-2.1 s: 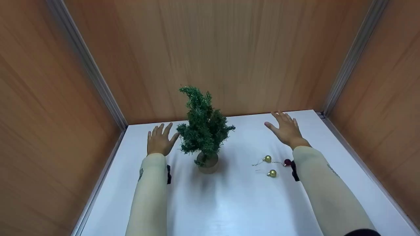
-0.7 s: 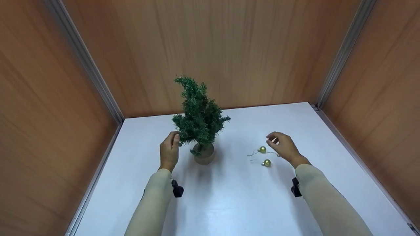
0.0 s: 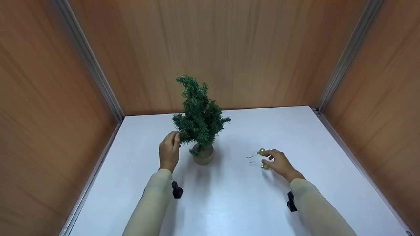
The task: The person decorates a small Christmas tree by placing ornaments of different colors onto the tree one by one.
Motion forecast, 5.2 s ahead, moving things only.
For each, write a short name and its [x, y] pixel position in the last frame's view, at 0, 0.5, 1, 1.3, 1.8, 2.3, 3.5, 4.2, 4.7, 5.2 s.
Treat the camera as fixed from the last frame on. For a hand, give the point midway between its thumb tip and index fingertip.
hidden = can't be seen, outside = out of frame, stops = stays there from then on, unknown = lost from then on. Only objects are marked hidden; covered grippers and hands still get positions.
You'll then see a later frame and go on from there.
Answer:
gold ball ornament: [266, 167] [266, 167] [266, 165] [266, 165] [266, 164] [267, 164] [269, 160] [270, 155] [269, 151] [268, 150]
right hand: [259, 158] [261, 163] [261, 164] [260, 165] [261, 165] [261, 164] [264, 160] [265, 154] [263, 151] [263, 150]

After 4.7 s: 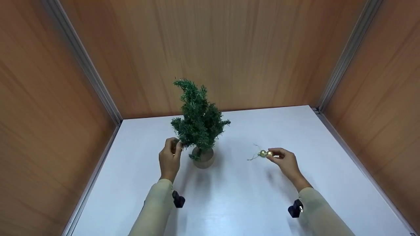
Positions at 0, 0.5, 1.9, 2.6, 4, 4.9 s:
gold ball ornament: [270, 154] [269, 153] [264, 153] [259, 151] [253, 150] [250, 148]
right hand: [264, 154] [263, 152] [258, 152] [253, 150] [248, 150] [245, 148]

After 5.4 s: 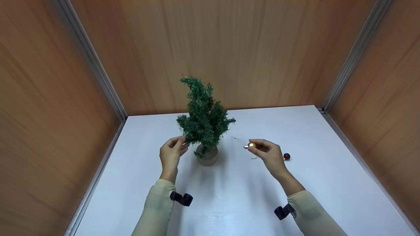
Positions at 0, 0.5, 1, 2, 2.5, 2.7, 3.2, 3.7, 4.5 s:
gold ball ornament: [251, 146] [247, 147] [243, 148] [236, 149] [233, 151] [233, 152] [233, 153] [234, 153] [232, 157]
left hand: [181, 137] [179, 136] [177, 136] [206, 146] [211, 146] [211, 146] [215, 147] stops
right hand: [245, 145] [242, 146] [237, 147] [231, 148] [227, 151] [227, 151] [227, 152] [228, 152] [227, 157]

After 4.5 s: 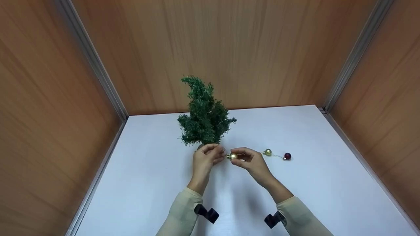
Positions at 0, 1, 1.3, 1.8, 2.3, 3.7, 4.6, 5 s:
gold ball ornament: [233, 157] [229, 164] [230, 166] [231, 167] [232, 167] [229, 164] [227, 165] [224, 162]
right hand: [228, 156] [225, 149] [223, 150] [224, 152] [224, 153] [222, 151] [221, 151] [217, 147]

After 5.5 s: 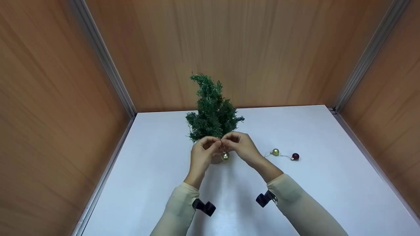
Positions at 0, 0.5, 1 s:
gold ball ornament: [225, 157] [221, 151] [218, 149]
left hand: [217, 141] [214, 135] [212, 132]
right hand: [218, 141] [216, 135] [215, 133]

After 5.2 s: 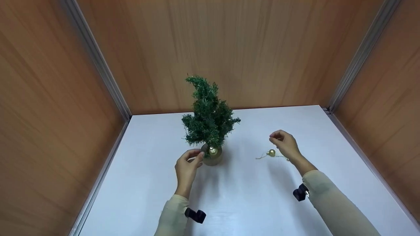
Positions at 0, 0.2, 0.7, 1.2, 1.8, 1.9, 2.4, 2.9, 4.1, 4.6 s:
dark red ball ornament: hidden [291, 157] [291, 157] [292, 157] [291, 157] [290, 157] [291, 157] [290, 153] [284, 142] [278, 135]

